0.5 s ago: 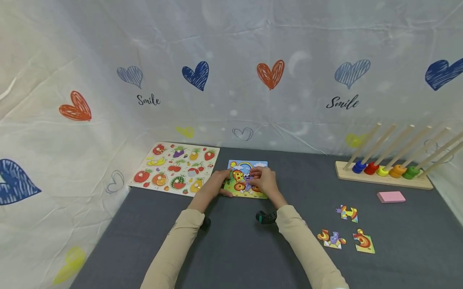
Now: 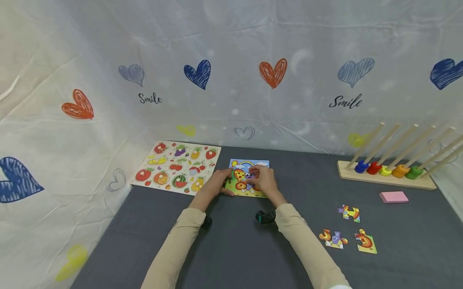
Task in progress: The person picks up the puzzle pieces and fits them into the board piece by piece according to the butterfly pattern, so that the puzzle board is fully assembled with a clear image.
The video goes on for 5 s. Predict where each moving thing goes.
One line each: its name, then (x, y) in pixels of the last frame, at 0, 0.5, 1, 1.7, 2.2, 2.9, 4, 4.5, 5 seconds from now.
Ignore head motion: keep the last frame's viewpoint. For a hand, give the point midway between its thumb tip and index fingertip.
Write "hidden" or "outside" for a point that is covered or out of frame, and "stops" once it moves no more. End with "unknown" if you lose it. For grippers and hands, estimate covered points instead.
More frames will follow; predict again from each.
yellow upper wing puzzle piece: (350, 213) (350, 213) (350, 213) (350, 213) (350, 213) (350, 213) (349, 210) (345, 205) (327, 197)
right hand: (245, 175) (245, 175) (250, 175) (294, 178) (334, 192) (360, 213) (357, 210) (354, 206) (336, 198)

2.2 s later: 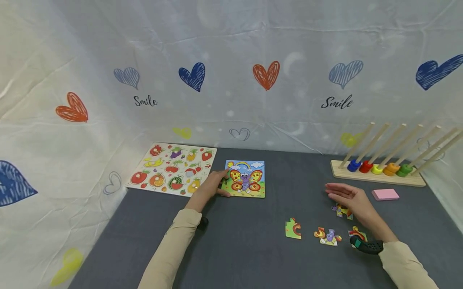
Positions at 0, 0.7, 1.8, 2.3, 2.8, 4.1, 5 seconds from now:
yellow upper wing puzzle piece: (344, 212) (344, 212) (342, 208) (338, 203) (321, 195) (261, 177) (256, 175)
right hand: (328, 190) (353, 210) (350, 208) (347, 204) (329, 196) (268, 177) (258, 176)

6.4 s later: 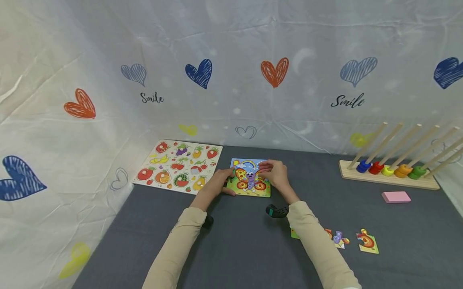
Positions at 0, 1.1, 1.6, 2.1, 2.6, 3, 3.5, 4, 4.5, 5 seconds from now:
green corner puzzle piece: (294, 234) (294, 234) (294, 234) (294, 234) (294, 234) (297, 227) (288, 220) (264, 201) (238, 186) (238, 185)
right hand: (257, 170) (252, 175) (292, 183) (312, 212) (301, 231) (300, 229) (292, 220) (268, 202) (247, 187) (239, 184)

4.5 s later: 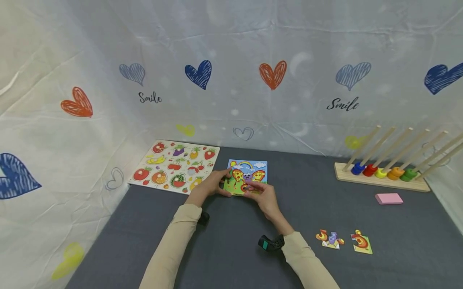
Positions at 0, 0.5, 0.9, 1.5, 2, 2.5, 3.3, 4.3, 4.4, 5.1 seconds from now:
right hand: (244, 188) (237, 185) (235, 185) (235, 185) (235, 184) (238, 185) (298, 208) (333, 238) (331, 239) (325, 238)

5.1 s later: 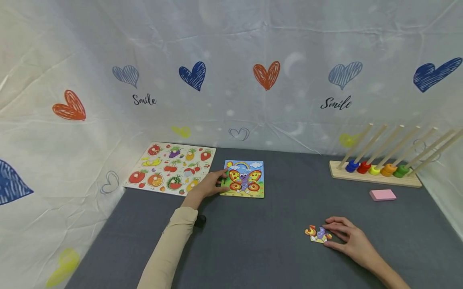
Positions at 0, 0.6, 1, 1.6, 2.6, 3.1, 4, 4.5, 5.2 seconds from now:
purple butterfly body puzzle piece: (319, 234) (320, 215) (304, 205) (271, 191) (248, 187) (245, 187) stops
right hand: (322, 236) (321, 216) (307, 206) (274, 191) (244, 187) (243, 186) (243, 187) (245, 186) (297, 196)

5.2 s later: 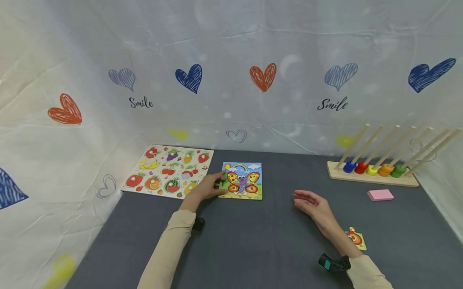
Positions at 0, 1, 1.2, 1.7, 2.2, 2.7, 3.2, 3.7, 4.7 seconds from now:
orange wing corner puzzle piece: (356, 238) (356, 238) (356, 238) (355, 237) (334, 220) (301, 203) (272, 194) (254, 184) (248, 173)
right hand: (295, 197) (361, 228) (362, 236) (357, 239) (337, 221) (304, 204) (274, 194) (257, 185) (249, 174)

